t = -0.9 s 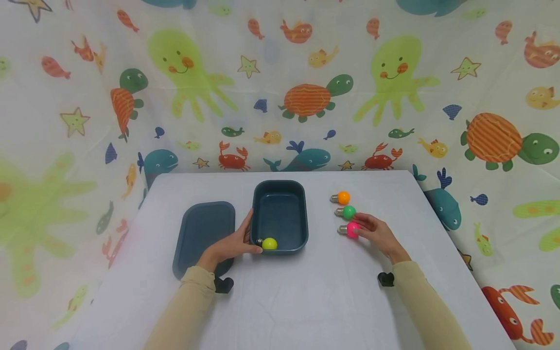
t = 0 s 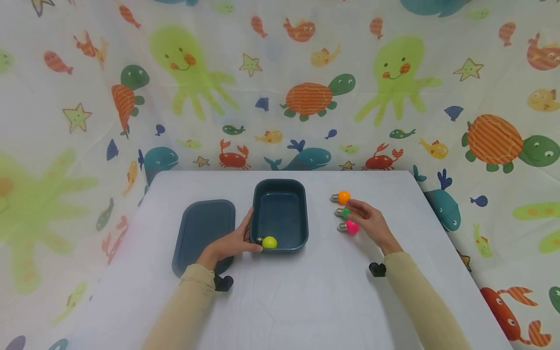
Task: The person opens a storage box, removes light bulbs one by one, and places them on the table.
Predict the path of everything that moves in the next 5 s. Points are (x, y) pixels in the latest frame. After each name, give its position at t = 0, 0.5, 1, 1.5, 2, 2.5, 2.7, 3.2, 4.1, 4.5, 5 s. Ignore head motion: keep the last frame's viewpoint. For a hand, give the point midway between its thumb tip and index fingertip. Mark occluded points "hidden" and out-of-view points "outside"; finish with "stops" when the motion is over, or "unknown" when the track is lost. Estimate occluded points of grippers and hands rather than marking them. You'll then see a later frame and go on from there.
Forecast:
right hand: (344, 208) (320, 196) (299, 194) (283, 196) (270, 202) (265, 209) (263, 214) (262, 230) (262, 241) stops

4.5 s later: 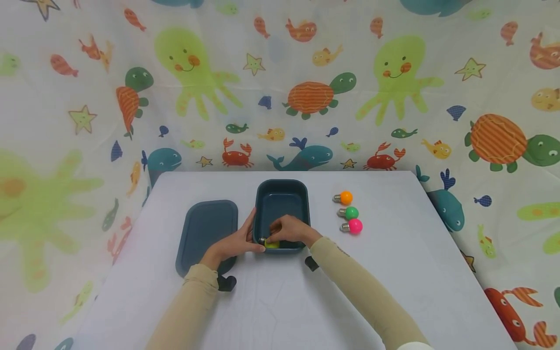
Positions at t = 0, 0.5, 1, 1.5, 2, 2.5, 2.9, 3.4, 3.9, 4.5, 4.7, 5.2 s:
yellow light bulb: (270, 243) (270, 240) (269, 238) (275, 220) (295, 209) (310, 210) (313, 213) (329, 217) (345, 223) (354, 228) (356, 229) (355, 236)
right hand: (262, 236) (262, 236) (262, 236) (270, 215) (290, 206) (306, 206) (310, 209) (325, 213) (340, 220) (350, 225) (352, 225) (350, 234)

